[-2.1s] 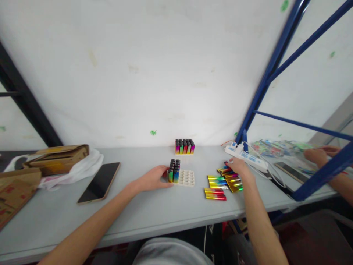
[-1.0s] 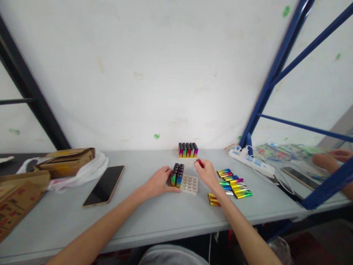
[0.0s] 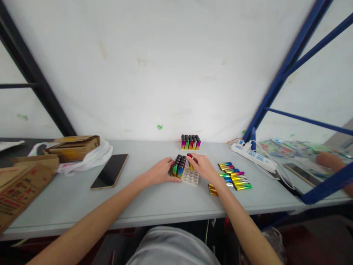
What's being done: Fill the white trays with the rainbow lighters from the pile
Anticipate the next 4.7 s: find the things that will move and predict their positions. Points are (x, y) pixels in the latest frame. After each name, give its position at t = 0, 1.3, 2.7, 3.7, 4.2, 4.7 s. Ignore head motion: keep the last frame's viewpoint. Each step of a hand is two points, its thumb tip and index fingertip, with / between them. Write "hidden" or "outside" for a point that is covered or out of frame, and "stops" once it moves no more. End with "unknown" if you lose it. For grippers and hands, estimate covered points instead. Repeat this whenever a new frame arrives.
blue rainbow lighter: hidden (223, 161) (202, 155) (201, 156) (192, 160) (189, 166)
right hand: (186, 157)/(190, 164) (225, 164)/(222, 161) (193, 151)/(200, 162) (194, 155)/(200, 162) (189, 160)/(195, 165) (187, 162)/(198, 169)

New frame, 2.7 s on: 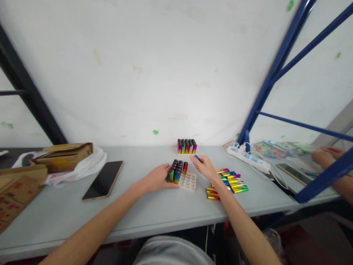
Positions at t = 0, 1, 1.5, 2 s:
blue rainbow lighter: (199, 159) (198, 160) (189, 165) (186, 170)
right hand: (189, 156)/(197, 166) (191, 159)/(197, 166) (186, 165)/(192, 170) (184, 167)/(196, 173)

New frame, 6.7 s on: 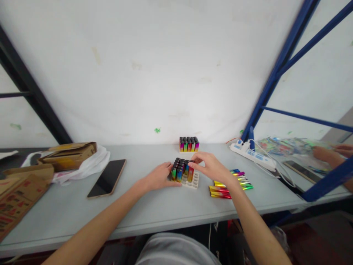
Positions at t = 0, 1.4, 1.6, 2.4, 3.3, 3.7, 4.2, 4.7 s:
blue rainbow lighter: hidden hidden hidden (214, 150) (198, 157) (197, 158) (198, 154) (188, 171)
right hand: (188, 164)/(192, 166) (218, 163)/(216, 160) (234, 171)/(228, 165) (212, 148)/(212, 150) (190, 154)/(196, 164) (190, 155)/(196, 164) (190, 152)/(190, 158) (185, 168)/(190, 173)

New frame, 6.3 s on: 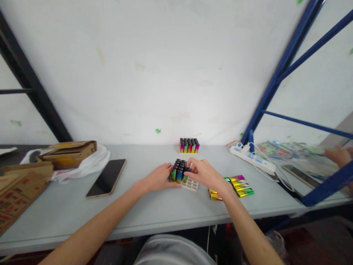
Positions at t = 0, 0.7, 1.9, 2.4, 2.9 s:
red and gold lighter: (217, 197) (217, 197) (217, 197) (213, 183) (207, 172)
pile of rainbow lighters: (237, 185) (237, 185) (237, 185) (218, 175) (211, 165)
right hand: (184, 173)/(187, 170) (186, 173)/(187, 170) (223, 176)/(219, 163) (213, 184)/(211, 171) (209, 174)/(207, 162)

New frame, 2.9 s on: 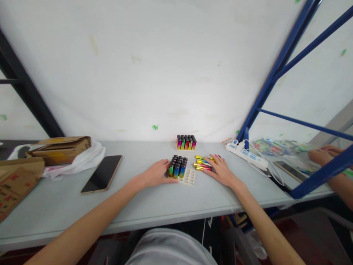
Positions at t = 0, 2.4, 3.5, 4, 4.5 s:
red and gold lighter: hidden (201, 156) (182, 175) stops
pile of rainbow lighters: (207, 161) (217, 163) stops
right hand: (205, 170)/(203, 159) (194, 152)/(200, 161) (184, 174)/(187, 181) (196, 165)/(197, 169) (204, 173)/(203, 171)

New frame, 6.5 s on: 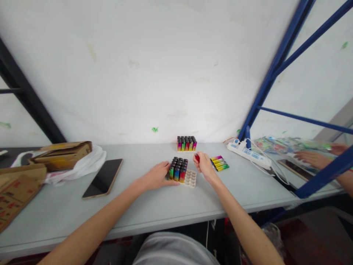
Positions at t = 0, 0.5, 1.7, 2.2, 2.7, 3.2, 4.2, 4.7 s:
red and gold lighter: (197, 158) (197, 157) (190, 167) stops
silver and gold lighter: hidden hidden hidden (205, 164) (203, 160) (212, 151) (200, 155) (200, 153)
right hand: (195, 151)/(198, 163) (193, 149)/(190, 154) (188, 168)/(190, 165) (207, 162)/(206, 160) (205, 163)/(204, 165) (209, 143)/(208, 150) (197, 148)/(201, 160) (199, 143)/(195, 156)

